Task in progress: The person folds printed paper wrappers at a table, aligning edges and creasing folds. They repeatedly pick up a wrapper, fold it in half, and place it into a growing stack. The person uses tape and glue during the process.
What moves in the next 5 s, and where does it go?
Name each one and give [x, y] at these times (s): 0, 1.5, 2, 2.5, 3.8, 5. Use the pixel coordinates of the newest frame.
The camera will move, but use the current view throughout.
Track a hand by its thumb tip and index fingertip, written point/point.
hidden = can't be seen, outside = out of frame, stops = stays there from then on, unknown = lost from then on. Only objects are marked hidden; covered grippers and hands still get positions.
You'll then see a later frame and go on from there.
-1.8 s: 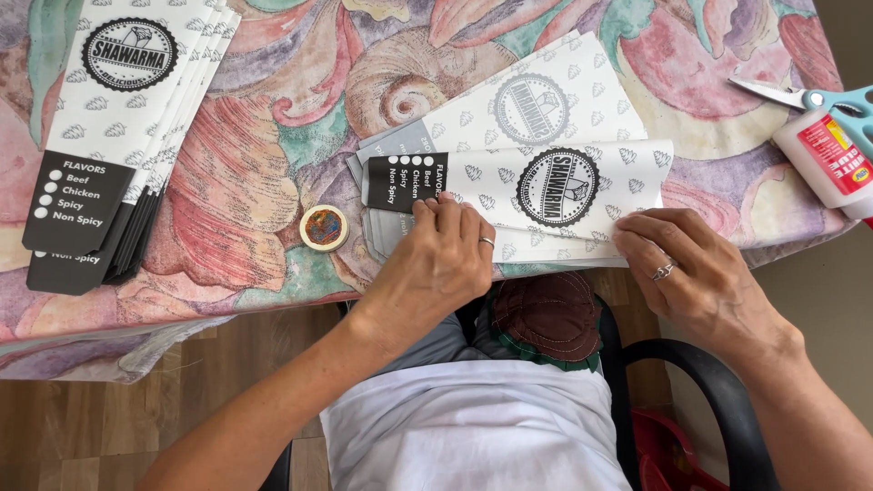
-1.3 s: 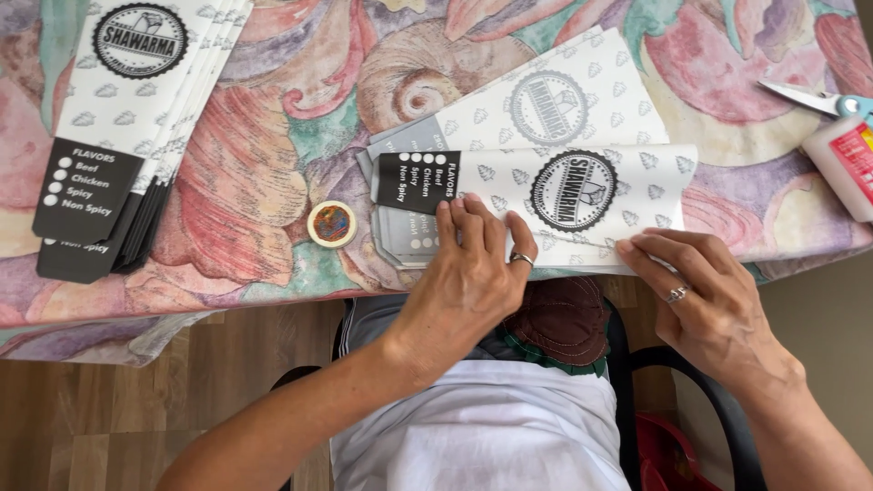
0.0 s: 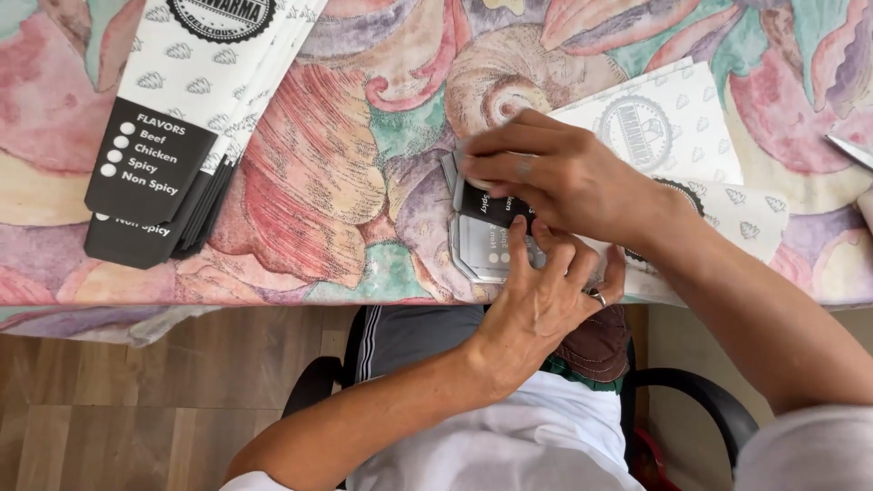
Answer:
shawarma paper wrapper: [652, 207] [618, 226] [621, 261] [617, 235] [571, 135] [204, 41]
small round cream-rimmed jar: [476, 175] [720, 203] [501, 194] [624, 181] [782, 208] [817, 216]
left hand: [553, 269]/[615, 249] [548, 264]/[624, 254] [549, 283]/[614, 266] [542, 263]/[622, 253] [463, 116]/[498, 71] [286, 106]/[151, 4]
right hand: [485, 182]/[467, 169] [728, 226]/[724, 194] [499, 212]/[484, 185] [639, 210]/[621, 187] [777, 216]/[784, 191] [679, 304]/[698, 256]

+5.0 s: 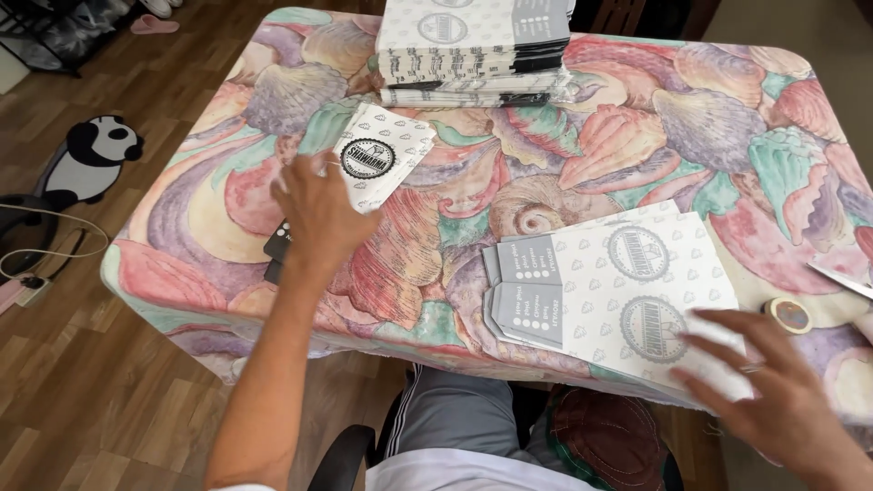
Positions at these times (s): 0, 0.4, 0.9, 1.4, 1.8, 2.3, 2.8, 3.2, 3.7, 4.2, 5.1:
shawarma paper wrapper: [617, 291] [617, 291] [613, 287] [617, 287] [623, 287] [642, 287] [639, 286] [639, 286] [638, 286] [637, 284] [626, 281]
left hand: [389, 211]/[333, 156] [527, 344]/[522, 321] [493, 313]/[468, 246] [511, 315]/[492, 270] [514, 316]/[482, 260] [557, 349]/[555, 342] [555, 341]/[550, 342] [558, 340]/[550, 341] [562, 344]/[553, 340] [560, 343]/[552, 338] [546, 327]/[546, 331]
right hand: [678, 379]/[682, 333] [634, 379]/[633, 355] [724, 358]/[747, 325] [711, 338]/[737, 327] [698, 339]/[737, 331] [648, 380]/[650, 363] [647, 377]/[647, 360] [648, 372]/[645, 359] [654, 368]/[647, 361] [652, 363]/[653, 358] [594, 339]/[594, 338]

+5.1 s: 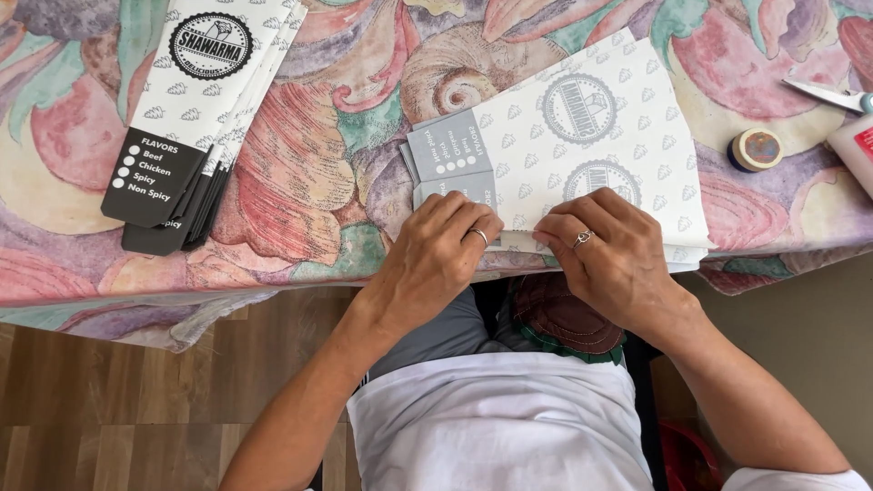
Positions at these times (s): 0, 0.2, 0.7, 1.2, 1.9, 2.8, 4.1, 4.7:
shawarma paper wrapper: [562, 158] [563, 160] [560, 160] [560, 156] [560, 154] [568, 153] [575, 157] [580, 155]
left hand: [484, 228]/[485, 233] [486, 224]/[487, 227] [430, 228]/[426, 235] [452, 236]/[446, 234] [451, 211]/[431, 227] [474, 266]/[487, 226] [472, 239]/[600, 235] [476, 230]/[614, 232]
right hand: [540, 230]/[540, 228] [513, 239]/[514, 235] [514, 239]/[513, 239] [523, 237]/[518, 239] [518, 225]/[521, 226] [540, 228]/[560, 232] [625, 236]/[630, 231] [660, 241]/[671, 238]

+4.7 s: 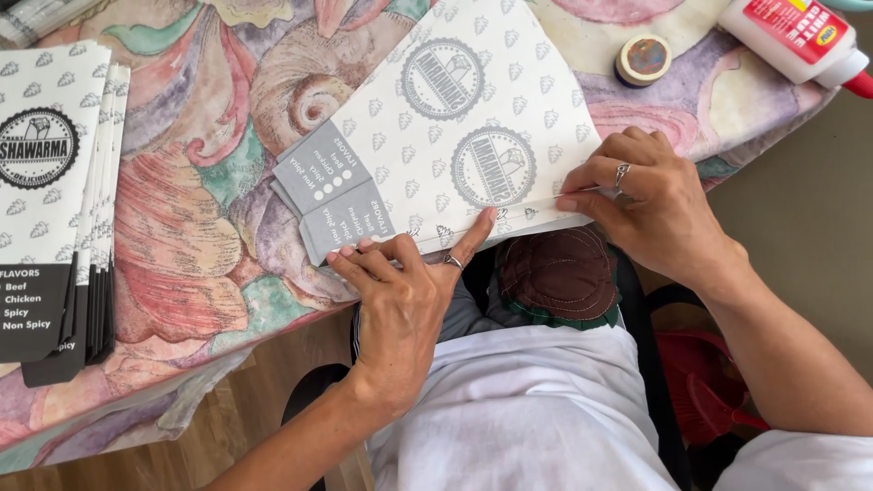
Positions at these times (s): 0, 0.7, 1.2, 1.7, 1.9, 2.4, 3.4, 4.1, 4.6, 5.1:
small round cream-rimmed jar: [644, 60] [644, 60] [644, 60] [644, 60] [644, 60] [644, 60] [644, 60] [644, 59] [612, 158] [557, 178]
left hand: [360, 255]/[496, 214] [366, 252]/[491, 212] [356, 256]/[494, 213] [360, 254]/[491, 214] [357, 256]/[489, 214] [359, 257]/[490, 208] [357, 259]/[489, 198] [359, 251]/[488, 195] [364, 255]/[489, 192] [379, 248]/[494, 194]
right hand: [558, 200]/[568, 194] [556, 200]/[608, 153] [554, 200]/[604, 147] [554, 205]/[600, 142] [554, 205]/[604, 141] [554, 200]/[603, 131] [573, 168]/[579, 159] [611, 78]/[638, 61] [596, 181]/[608, 161] [543, 209]/[554, 186]

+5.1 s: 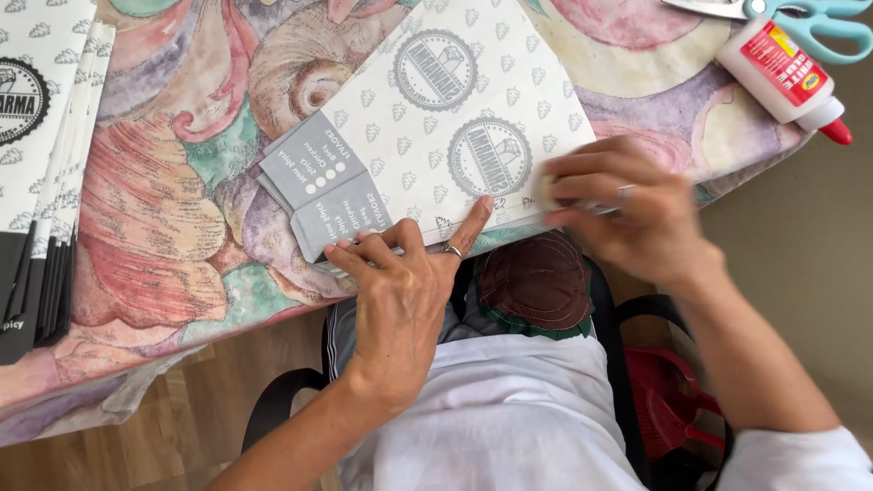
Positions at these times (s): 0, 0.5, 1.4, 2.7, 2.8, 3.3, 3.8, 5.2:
shawarma paper wrapper: [436, 134] [421, 131] [402, 151] [409, 126] [415, 129] [406, 120] [406, 121] [394, 122]
small round cream-rimmed jar: [555, 191] [512, 198] [366, 251] hidden hidden [216, 256] stops
left hand: [372, 245]/[495, 201] [351, 251]/[442, 199] [405, 284]/[391, 234] [420, 241]/[408, 216] [308, 258]/[303, 228] [316, 237]/[316, 261] [300, 242]/[302, 270] [406, 244]/[357, 202]
right hand: [541, 220]/[554, 198] [512, 231]/[507, 199] [431, 257]/[430, 233] [461, 234]/[451, 224] [462, 237]/[443, 219] [452, 215]/[452, 216] [444, 212]/[443, 213] [407, 165]/[414, 177]

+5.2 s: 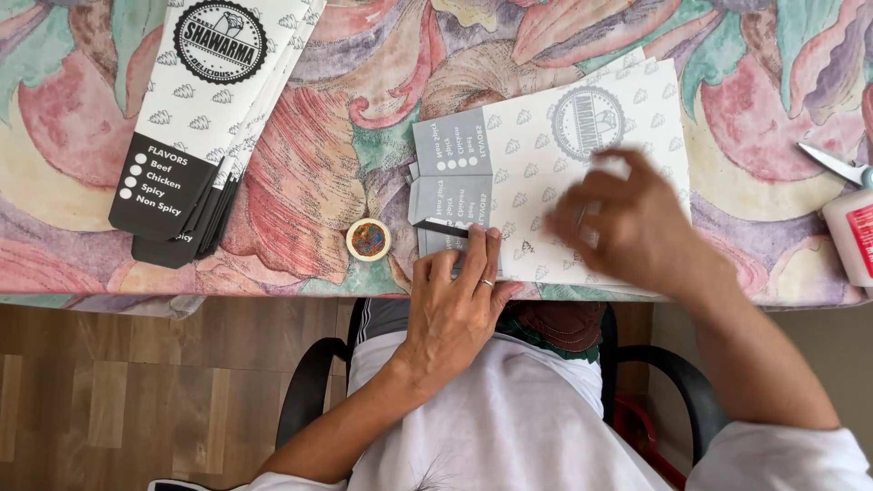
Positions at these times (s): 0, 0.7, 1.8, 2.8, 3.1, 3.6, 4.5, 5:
shawarma paper wrapper: [552, 180] [548, 180] [570, 215] [573, 215] [571, 214] [573, 213] [566, 214] [563, 214]
left hand: [521, 280]/[493, 231] [523, 282]/[492, 230] [474, 234]/[473, 233] [467, 220]/[472, 230] [468, 220]/[480, 231] [491, 226]/[499, 235] [503, 240]/[504, 244] [560, 328]/[555, 241]
right hand: [549, 218]/[551, 230] [568, 103]/[579, 122] [558, 252]/[544, 255] [641, 262]/[645, 270] [650, 269]/[643, 267] [640, 256]/[647, 253] [643, 274]/[624, 264] [669, 277]/[617, 267]

